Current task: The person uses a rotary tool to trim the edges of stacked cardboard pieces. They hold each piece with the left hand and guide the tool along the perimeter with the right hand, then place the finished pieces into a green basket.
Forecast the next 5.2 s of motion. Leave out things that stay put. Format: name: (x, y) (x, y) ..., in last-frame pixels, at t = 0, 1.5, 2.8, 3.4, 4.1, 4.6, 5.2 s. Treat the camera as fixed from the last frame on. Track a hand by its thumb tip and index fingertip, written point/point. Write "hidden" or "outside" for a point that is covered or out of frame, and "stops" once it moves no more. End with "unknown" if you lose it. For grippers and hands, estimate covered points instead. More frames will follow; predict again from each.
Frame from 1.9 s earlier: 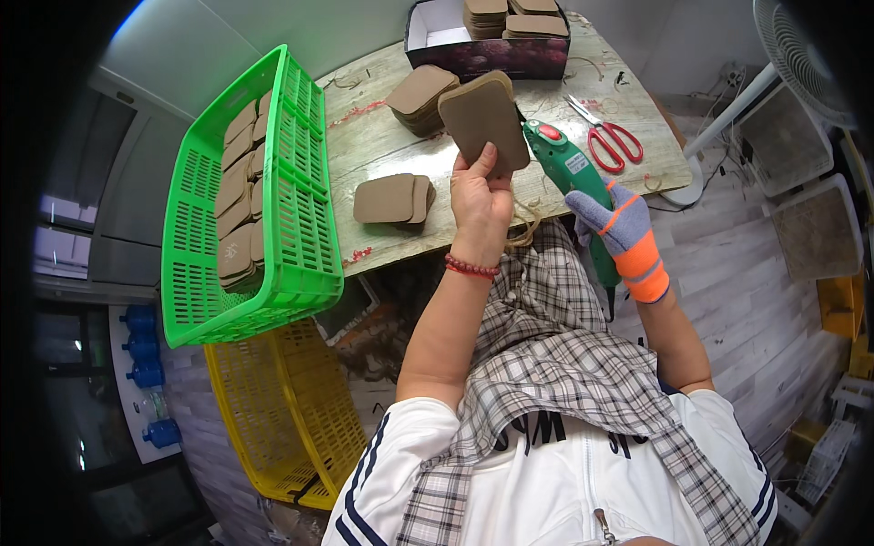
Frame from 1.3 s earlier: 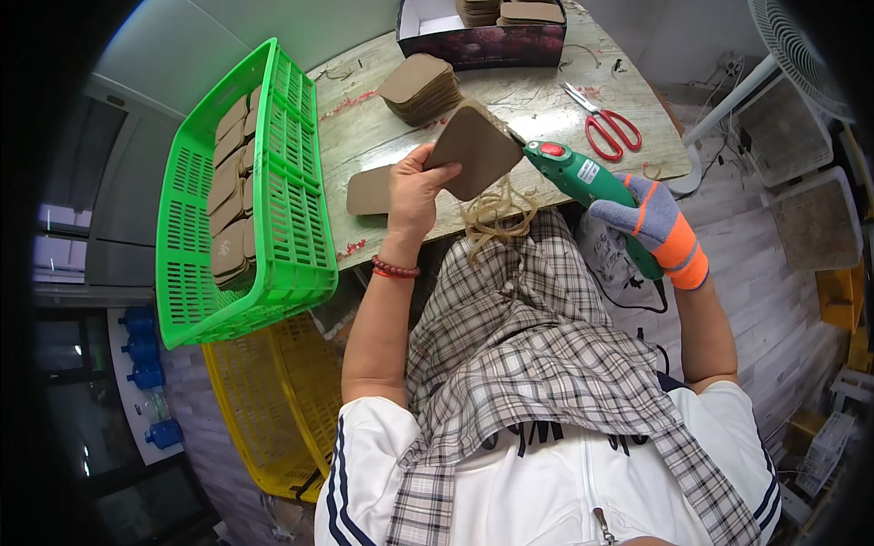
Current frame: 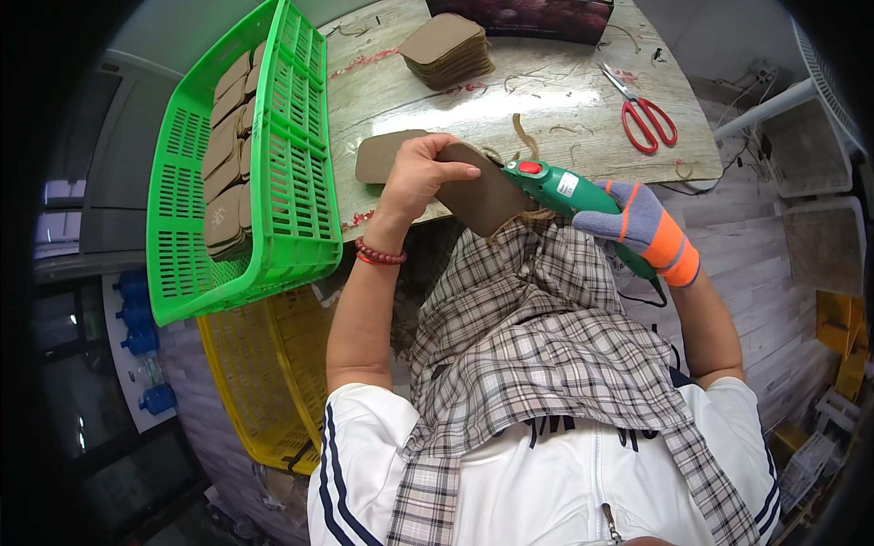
green electric cutter: (580, 199) (588, 155) (632, 177) (606, 188) (569, 194) (575, 166) (579, 158)
brown cardboard piece: (481, 191) (385, 156) (385, 156) (385, 156) (385, 156) hidden hidden
brown cardboard piece: (438, 38) (437, 36) (511, 133) (486, 181) (482, 211) (395, 155) (395, 155)
left hand: (475, 171)/(472, 157) (434, 53)/(420, 51) (491, 150)/(488, 123) (463, 175)/(464, 152) (480, 188)/(479, 163) (373, 131)/(355, 109) (410, 40)/(396, 36)
right hand: (577, 220)/(581, 214) (580, 173)/(585, 170) (625, 199)/(628, 194) (603, 210)/(606, 203) (564, 216)/(569, 208) (577, 187)/(575, 182) (577, 176)/(586, 175)

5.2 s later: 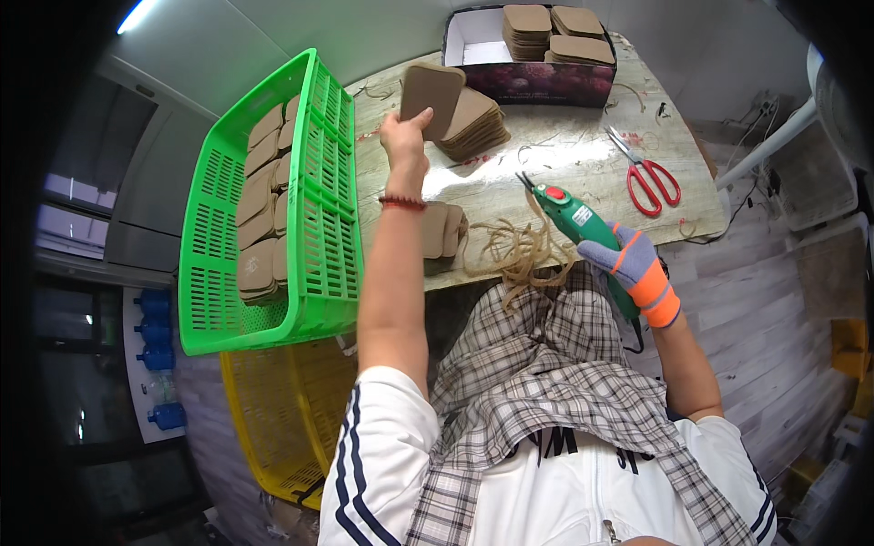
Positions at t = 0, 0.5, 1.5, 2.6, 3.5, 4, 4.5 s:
green electric cutter: (584, 228) (603, 234) (631, 249) (586, 268) (578, 236) (594, 225) (610, 234)
brown cardboard piece: (432, 100) (491, 138) (519, 213) (495, 266) (409, 232) stops
brown cardboard piece: (467, 111) (467, 111) (467, 111) (467, 111) (459, 114) (454, 100) (498, 141)
brown cardboard piece: hidden hidden hidden hidden hidden (501, 130) (533, 143)
left hand: (433, 109)/(420, 103) (491, 151)/(479, 137) (503, 219)/(503, 192) (488, 242)/(484, 229) (445, 131)/(424, 114) (454, 115)/(435, 119) (505, 157)/(489, 141)
right hand: (582, 247)/(591, 243) (594, 254)/(599, 250) (629, 275)/(634, 266) (584, 291)/(590, 282) (576, 254)/(582, 249) (586, 244)/(595, 239) (604, 253)/(607, 255)

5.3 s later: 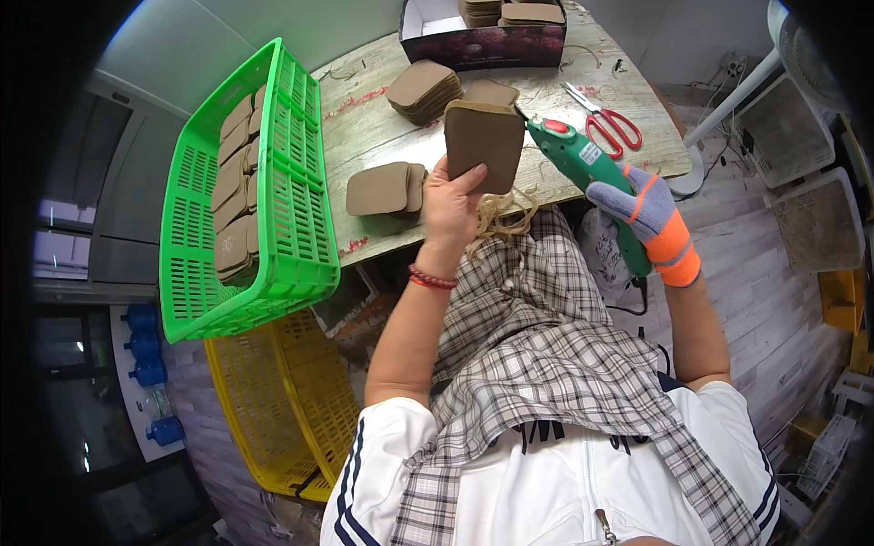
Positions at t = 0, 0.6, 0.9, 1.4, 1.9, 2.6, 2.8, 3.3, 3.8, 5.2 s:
green electric cutter: (594, 168) (573, 192) (571, 201) (543, 205) (540, 183) (550, 180) (556, 182) (565, 170) (573, 175) (583, 190)
brown cardboard piece: (483, 146) (470, 200) (434, 197) (448, 218) (367, 182) (376, 179) stops
brown cardboard piece: (418, 83) (418, 83) (418, 83) (418, 83) (418, 83) (427, 81) (426, 80) (432, 89) (462, 109) (480, 190)
left hand: (484, 167)/(476, 143) (461, 209)/(464, 186) (434, 189)/(424, 175) (458, 207)/(457, 190) (358, 192)/(343, 173) (416, 97)/(400, 89) (416, 95)/(396, 82) (440, 101)/(431, 92) (472, 126)/(458, 113) (463, 196)/(468, 171)
right hand: (591, 190)/(593, 190) (571, 213)/(578, 211) (568, 221)/(574, 219) (538, 225)/(548, 222) (536, 202)/(543, 200) (547, 196)/(554, 198) (551, 198)/(559, 200) (558, 187)/(565, 188) (566, 196)/(570, 197) (581, 212)/(582, 211)

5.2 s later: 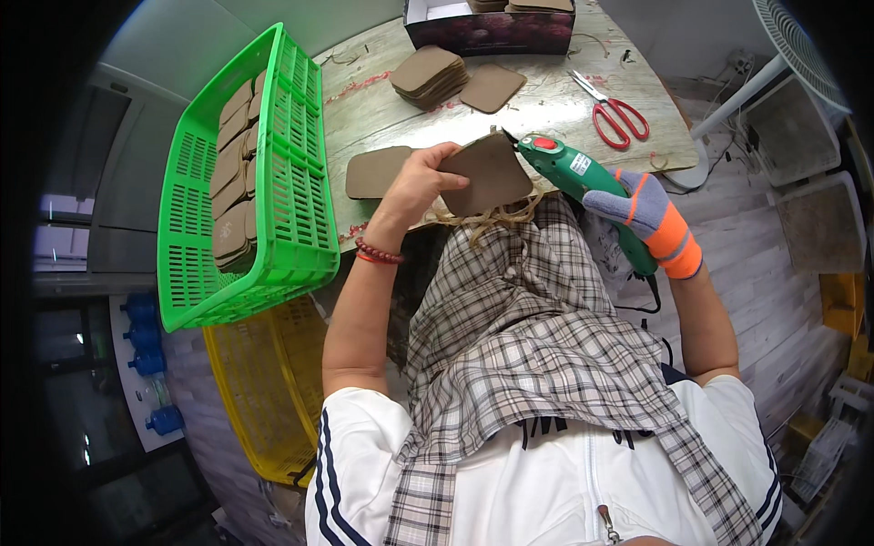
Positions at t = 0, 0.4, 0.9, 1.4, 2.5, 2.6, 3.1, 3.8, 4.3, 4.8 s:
green electric cutter: (590, 177) (580, 188) (571, 200) (548, 179) (567, 173) (571, 176) (584, 180) (588, 179) (587, 175) (603, 161)
brown cardboard piece: (485, 175) (454, 176) (473, 194) (381, 168) (372, 171) stops
brown cardboard piece: hidden hidden hidden hidden hidden hidden (453, 80) (476, 97) (483, 102) (508, 136)
brown cardboard piece: (423, 68) (423, 68) (423, 68) (423, 68) (442, 63) (456, 72) (500, 98) stops
left hand: (467, 181)/(472, 156) (442, 170)/(433, 153) (466, 184)/(463, 144) (366, 166)/(346, 138) (424, 85)/(417, 76) (435, 91)/(429, 80) (481, 121)/(460, 107) (481, 111)/(472, 100) (490, 119)/(478, 106) (511, 155)/(504, 138)
right hand: (588, 200)/(589, 199) (578, 207)/(585, 209) (568, 221)/(573, 215) (546, 200)/(548, 197) (559, 188)/(571, 189) (565, 193)/(574, 194) (577, 192)/(583, 196) (582, 193)/(587, 197) (580, 192)/(584, 196) (598, 175)/(600, 182)

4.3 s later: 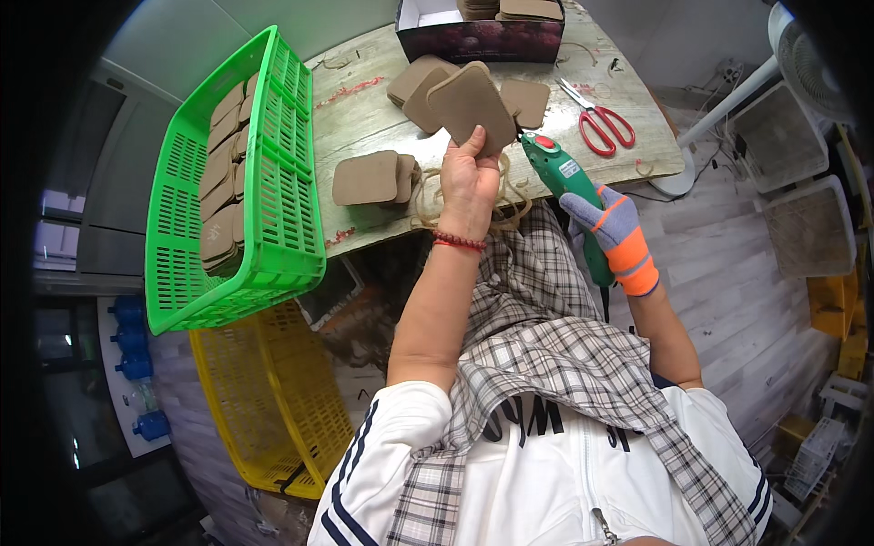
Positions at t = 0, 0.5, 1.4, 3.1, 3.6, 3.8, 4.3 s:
green electric cutter: (572, 182) (588, 168) (577, 201) (562, 191) (570, 181) (571, 181) (588, 166)
brown cardboard piece: (471, 109) (495, 143) (472, 199) (358, 179) stops
brown cardboard piece: (421, 104) (421, 104) (421, 104) (440, 96) (449, 94) (459, 97) (497, 140)
left hand: (477, 126)/(466, 113) (497, 162)/(491, 145) (458, 201)/(459, 179) (429, 108)/(417, 102) (456, 115)/(444, 102) (467, 118)/(453, 104) (500, 161)/(491, 138)
right hand: (565, 198)/(569, 203) (583, 182)/(585, 189) (576, 220)/(578, 216) (557, 207)/(559, 202) (565, 198)/(567, 199) (565, 199)/(567, 200) (581, 184)/(585, 190)

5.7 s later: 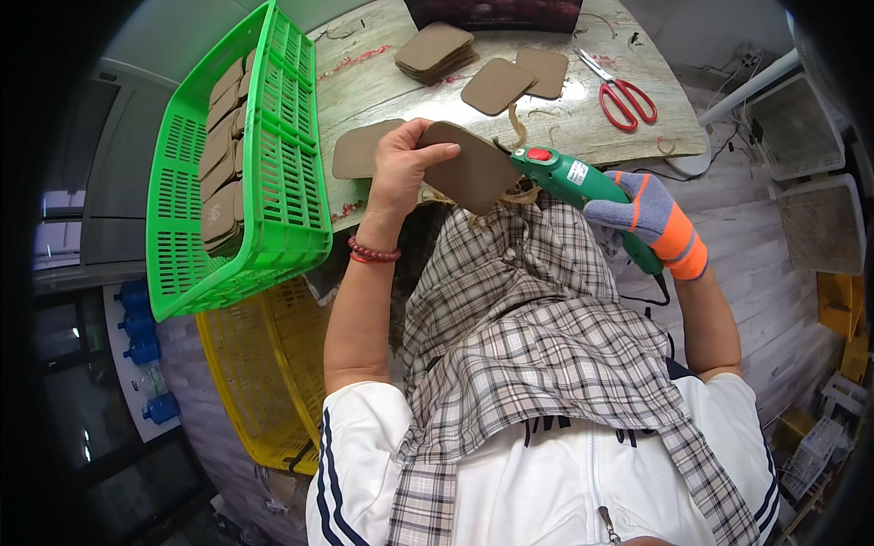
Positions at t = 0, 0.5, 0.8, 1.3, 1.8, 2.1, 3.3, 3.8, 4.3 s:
green electric cutter: (590, 187) (562, 168) (598, 164) (604, 169) (595, 169) (596, 163) (606, 169) (594, 189) (558, 175)
brown cardboard piece: (468, 167) (476, 193) (370, 144) (362, 146) stops
brown cardboard piece: (497, 86) (497, 86) (497, 86) (510, 68) (492, 67) (501, 77) (515, 171) (466, 174) (479, 209)
left hand: (456, 147)/(452, 133) (455, 161)/(454, 136) (359, 132)/(339, 105) (493, 94)/(468, 87) (481, 95)/(467, 80) (494, 101)/(482, 85) (490, 176)/(498, 152) (461, 148)/(454, 133) (480, 183)/(481, 129)
right hand: (587, 209)/(588, 202) (560, 191)/(562, 186) (597, 184)/(596, 179) (596, 182)/(601, 186) (588, 185)/(592, 188) (589, 184)/(592, 185) (602, 191)/(604, 186) (591, 210)/(593, 202) (553, 200)/(557, 191)

